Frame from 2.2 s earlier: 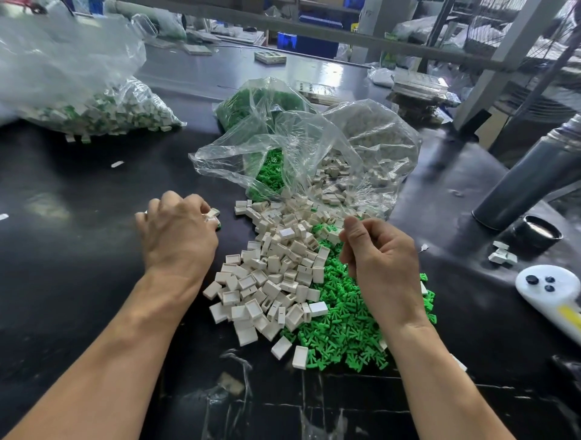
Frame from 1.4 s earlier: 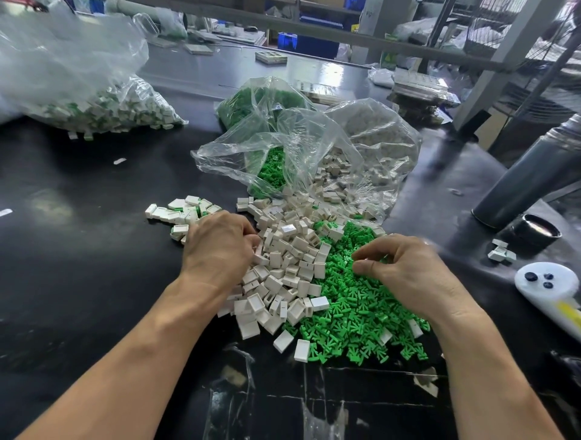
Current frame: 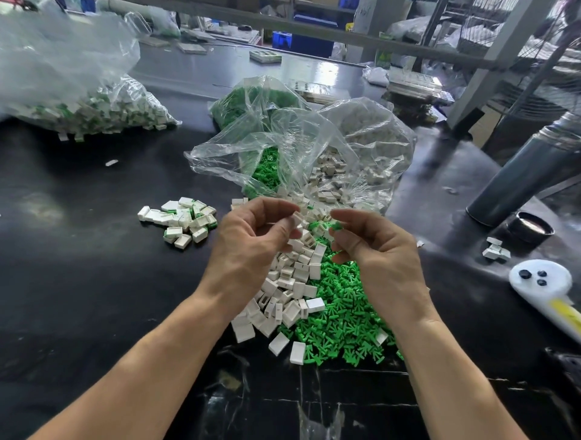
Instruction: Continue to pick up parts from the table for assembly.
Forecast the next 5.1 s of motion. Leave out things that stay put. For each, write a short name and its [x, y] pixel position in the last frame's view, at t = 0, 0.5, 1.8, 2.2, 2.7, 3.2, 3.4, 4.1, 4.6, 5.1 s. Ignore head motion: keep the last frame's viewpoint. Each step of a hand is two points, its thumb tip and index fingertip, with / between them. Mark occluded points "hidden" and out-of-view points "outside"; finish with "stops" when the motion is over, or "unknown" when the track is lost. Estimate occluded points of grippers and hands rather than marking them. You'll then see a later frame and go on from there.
white plastic housing: [298, 219] [312, 233] [305, 237] [305, 237] [312, 226] [336, 242] [334, 240] [333, 239] [330, 236] [307, 223]
small green plastic clip: [334, 225] [321, 227] [313, 238] [317, 233] [323, 226] [346, 244] hidden hidden hidden [313, 222]
left hand: [294, 223]/[296, 212] [312, 234]/[315, 223] [303, 242]/[312, 235] [299, 241]/[309, 235] [313, 231]/[316, 224] [340, 249]/[343, 240] [341, 249]/[340, 239] [338, 247]/[338, 238] [336, 243]/[335, 237] [314, 230]/[311, 222]
right hand: [336, 235]/[332, 216] [324, 237]/[322, 222] [317, 243]/[313, 239] [316, 244]/[313, 241] [349, 205]/[322, 219] [345, 214]/[313, 233] [341, 212]/[311, 209] [344, 213]/[308, 236] [343, 210]/[305, 234] [317, 225]/[316, 224]

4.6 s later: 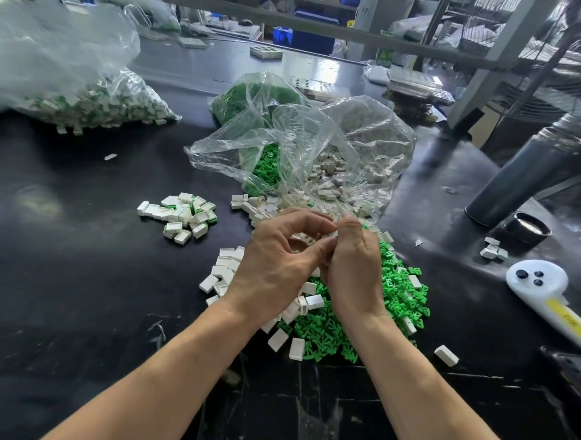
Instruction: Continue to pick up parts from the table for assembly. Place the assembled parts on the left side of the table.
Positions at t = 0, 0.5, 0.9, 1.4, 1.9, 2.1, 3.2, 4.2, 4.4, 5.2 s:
white plastic housing: [330, 234] [308, 221] [296, 217] hidden hidden hidden hidden hidden hidden hidden
small green plastic clip: hidden hidden hidden hidden hidden hidden [320, 219] [313, 231] [312, 229] [313, 225]
left hand: [336, 241]/[336, 235] [315, 227]/[312, 219] [298, 225]/[298, 215] [201, 204]/[199, 200] [219, 200]/[221, 198] [274, 225]/[274, 221] [306, 227]/[306, 217] [306, 237]/[310, 229] [300, 235]/[307, 225] [307, 230]/[312, 220]
right hand: [344, 208]/[306, 232] [318, 222]/[317, 221] [327, 218]/[325, 224] [346, 228]/[347, 239] [329, 246]/[332, 244] [330, 248]/[337, 247] [328, 220]/[325, 216] [316, 237]/[316, 230] [314, 234]/[314, 230] [322, 224]/[312, 227]

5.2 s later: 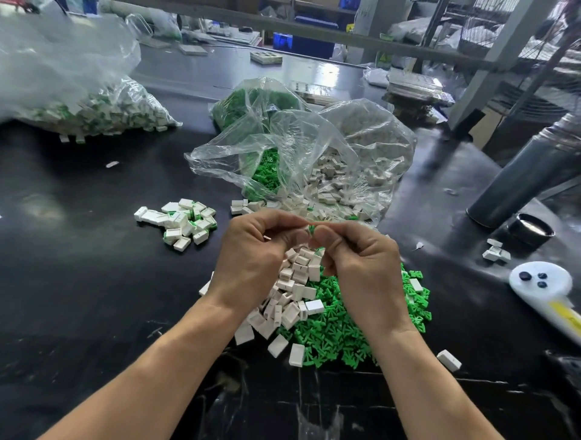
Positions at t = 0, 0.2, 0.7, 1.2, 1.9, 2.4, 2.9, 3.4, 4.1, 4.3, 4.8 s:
white plastic housing: [305, 230] [312, 227] [330, 242] [327, 242] [310, 227] [307, 232] [302, 229] [309, 239] [219, 216] hidden hidden
small green plastic clip: [311, 230] [320, 228] [334, 240] [327, 234] [317, 227] [312, 232] [308, 229] [270, 222] [226, 214] hidden hidden
left hand: [306, 235]/[311, 225] [314, 233]/[317, 225] [334, 247]/[335, 239] [332, 246]/[333, 240] [315, 234]/[315, 226] [307, 238]/[309, 226] [300, 237]/[302, 223] [313, 243]/[316, 231] [228, 211]/[221, 202] [207, 210]/[196, 206] [222, 210]/[217, 204]
right hand: [320, 229]/[311, 232] [349, 207]/[309, 241] [345, 220]/[310, 257] [345, 221]/[312, 260] [339, 210]/[318, 234] [313, 236]/[312, 232] [319, 233]/[317, 229] [318, 236]/[316, 239] [322, 233]/[321, 238] [327, 231]/[325, 239] [359, 230]/[357, 233]

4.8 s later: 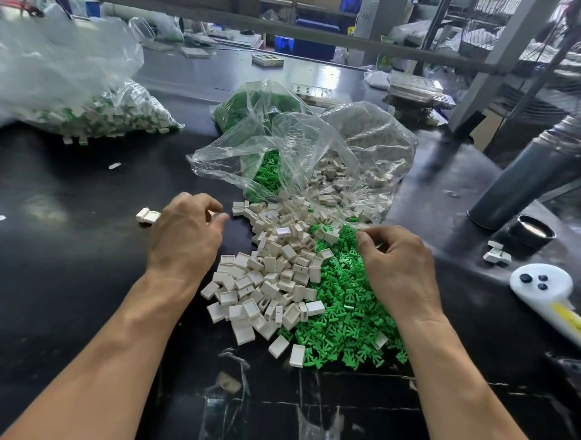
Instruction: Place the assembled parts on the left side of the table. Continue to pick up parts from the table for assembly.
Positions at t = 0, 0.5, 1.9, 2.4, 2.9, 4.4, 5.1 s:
white plastic housing: hidden hidden [265, 221] [305, 218] [306, 223] [303, 243] [299, 233]
small green plastic clip: hidden hidden [331, 230] [316, 222] [317, 225] hidden [308, 234]
left hand: [223, 211]/[218, 205] [250, 228]/[264, 212] [265, 222]/[264, 215] [300, 220]/[304, 208] [301, 231]/[304, 215] [297, 250]/[307, 239] [297, 241]/[305, 232]
right hand: [359, 231]/[357, 234] [356, 242]/[357, 231] [331, 237]/[332, 225] [318, 232]/[321, 221] [318, 235]/[321, 224] [315, 249]/[309, 239] [313, 238]/[311, 234]

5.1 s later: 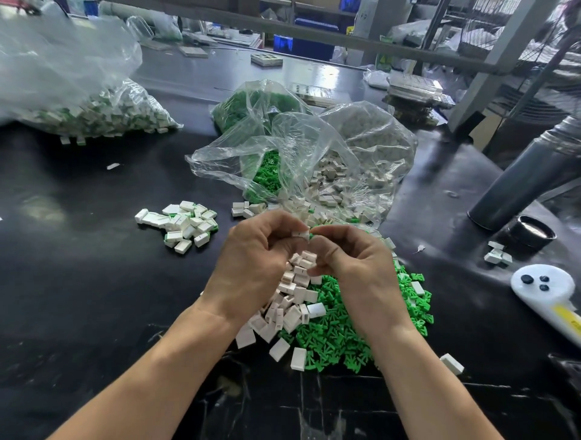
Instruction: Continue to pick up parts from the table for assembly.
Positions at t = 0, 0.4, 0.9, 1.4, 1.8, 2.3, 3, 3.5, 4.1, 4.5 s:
white plastic housing: [300, 235] [307, 237] [306, 240] [306, 238] [309, 240] [308, 247] [302, 225] [331, 244] [332, 242] [328, 238]
small green plastic clip: [310, 236] [314, 237] [314, 239] [314, 240] [317, 241] [315, 247] [311, 226] [337, 245] [340, 243] [334, 239]
left hand: [298, 242]/[306, 234] [306, 237]/[310, 228] [304, 248]/[313, 235] [304, 245]/[311, 234] [306, 246]/[316, 236] [303, 248]/[317, 242] [303, 232]/[306, 221] [333, 252]/[338, 249] [333, 249]/[336, 244] [330, 247]/[333, 246]
right hand: [314, 240]/[313, 235] [319, 238]/[316, 228] [312, 248]/[311, 235] [318, 247]/[317, 241] [320, 249]/[320, 247] [320, 253]/[317, 250] [339, 219]/[321, 232] [343, 220]/[304, 243] [346, 212]/[320, 257] [342, 216]/[309, 259]

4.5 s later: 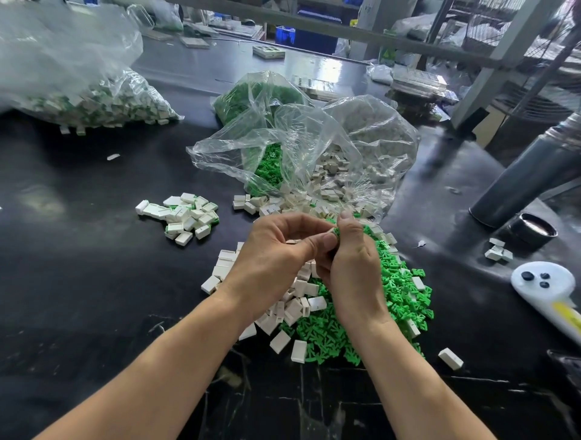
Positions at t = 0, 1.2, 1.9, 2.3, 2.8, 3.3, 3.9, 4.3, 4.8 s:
white plastic housing: [330, 231] [310, 220] [306, 226] [309, 234] [307, 230] [312, 236] [304, 225] [307, 226] [310, 231]
small green plastic clip: [337, 232] [317, 219] [311, 227] [314, 234] [312, 230] [317, 235] [311, 225] [314, 225] [316, 231]
left hand: [332, 240]/[335, 239] [314, 225]/[314, 219] [303, 233]/[311, 222] [299, 234]/[312, 228] [302, 232]/[310, 224] [303, 237]/[314, 227] [300, 228]/[310, 218] [305, 231]/[311, 219] [309, 235]/[313, 223]
right hand: [345, 209]/[311, 252] [329, 215]/[322, 224] [312, 235]/[314, 226] [313, 246]/[318, 234] [313, 241]/[318, 231] [316, 244]/[320, 235] [316, 237]/[318, 230] [313, 235]/[315, 232] [313, 242]/[315, 239]

